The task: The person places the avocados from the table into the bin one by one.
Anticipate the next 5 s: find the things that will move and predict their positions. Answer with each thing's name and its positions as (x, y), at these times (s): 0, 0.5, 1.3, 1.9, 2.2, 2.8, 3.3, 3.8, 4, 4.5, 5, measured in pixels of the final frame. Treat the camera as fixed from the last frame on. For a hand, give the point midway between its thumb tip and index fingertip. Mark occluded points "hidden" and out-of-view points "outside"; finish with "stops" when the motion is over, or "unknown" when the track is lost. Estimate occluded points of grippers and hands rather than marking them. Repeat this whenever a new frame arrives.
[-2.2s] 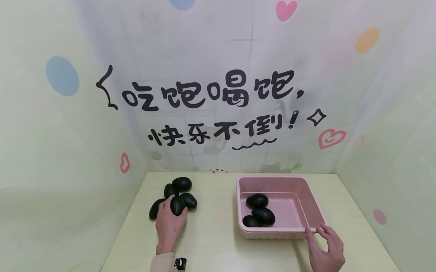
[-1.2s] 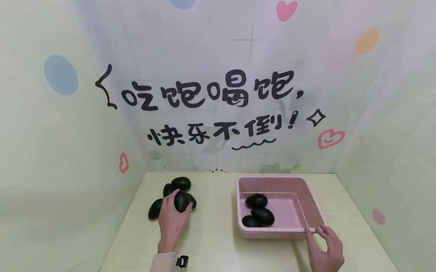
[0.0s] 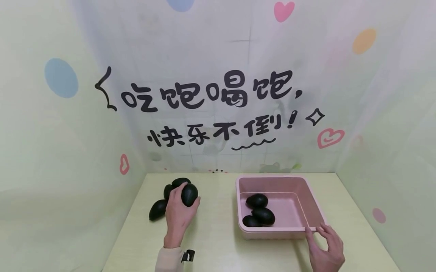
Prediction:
dark green avocado: (189, 195) (193, 193) (206, 191) (214, 191) (221, 189) (227, 190) (233, 192) (239, 193) (242, 194) (245, 195) (248, 197)
left hand: (187, 190) (191, 188) (204, 186) (213, 186) (219, 185) (226, 186) (231, 188) (239, 189) (241, 190) (244, 192) (247, 194)

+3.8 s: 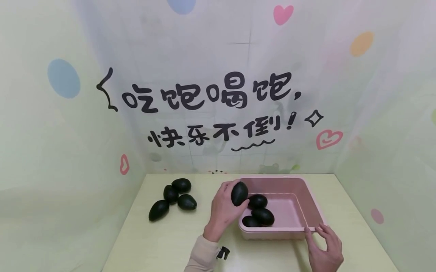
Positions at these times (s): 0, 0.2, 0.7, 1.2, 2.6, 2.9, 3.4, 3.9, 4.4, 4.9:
dark green avocado: (239, 193) (241, 194) (245, 196) (248, 198) (254, 197) (252, 197) (254, 204) (248, 207) stops
left hand: (238, 190) (240, 190) (244, 192) (246, 194) (252, 194) (251, 193) (249, 189) (240, 187) (232, 186) (227, 188)

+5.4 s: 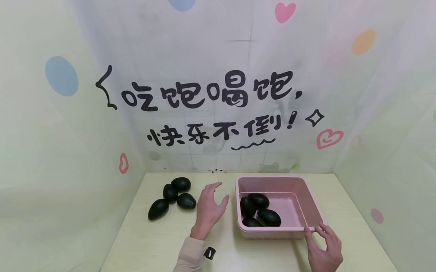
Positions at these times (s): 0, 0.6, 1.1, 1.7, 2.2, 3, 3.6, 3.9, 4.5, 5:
left hand: (219, 189) (207, 192) (200, 193) (193, 195) (187, 198) (169, 201) (160, 204) (155, 204) stops

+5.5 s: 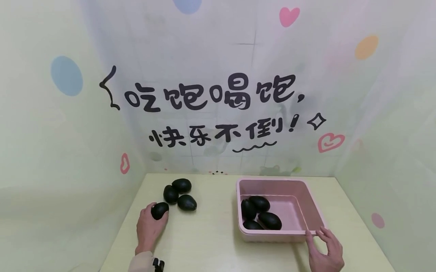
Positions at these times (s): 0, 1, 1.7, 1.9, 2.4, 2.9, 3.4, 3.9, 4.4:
dark green avocado: (159, 211) (162, 210) (165, 207) (166, 206) (170, 204) (175, 202) (182, 199) (191, 195) (198, 191)
left hand: (155, 207) (159, 204) (162, 202) (163, 202) (168, 199) (172, 198) (180, 195) (189, 191) (196, 187)

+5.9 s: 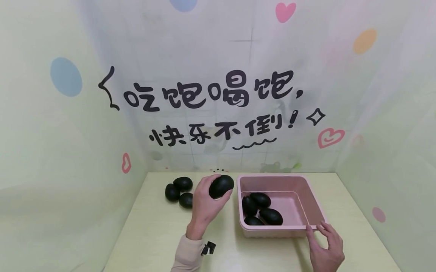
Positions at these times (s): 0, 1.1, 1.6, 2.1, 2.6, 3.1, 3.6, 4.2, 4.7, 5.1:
dark green avocado: (221, 187) (242, 190) (248, 193) (256, 194) (261, 198) (268, 215) stops
left hand: (220, 183) (241, 188) (248, 190) (254, 192) (260, 191) (254, 190) (244, 188) (233, 188) (225, 189) (219, 190)

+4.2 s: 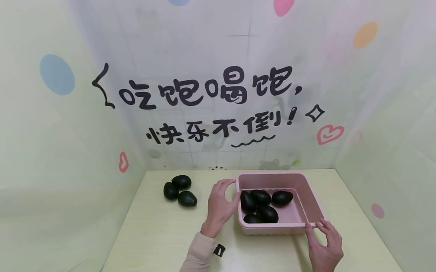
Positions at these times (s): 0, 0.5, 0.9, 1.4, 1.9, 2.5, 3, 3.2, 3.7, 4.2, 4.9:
left hand: (232, 187) (224, 187) (217, 188) (209, 188) (201, 186) (191, 186) (187, 189) (186, 190) (188, 195) (188, 196) (188, 191)

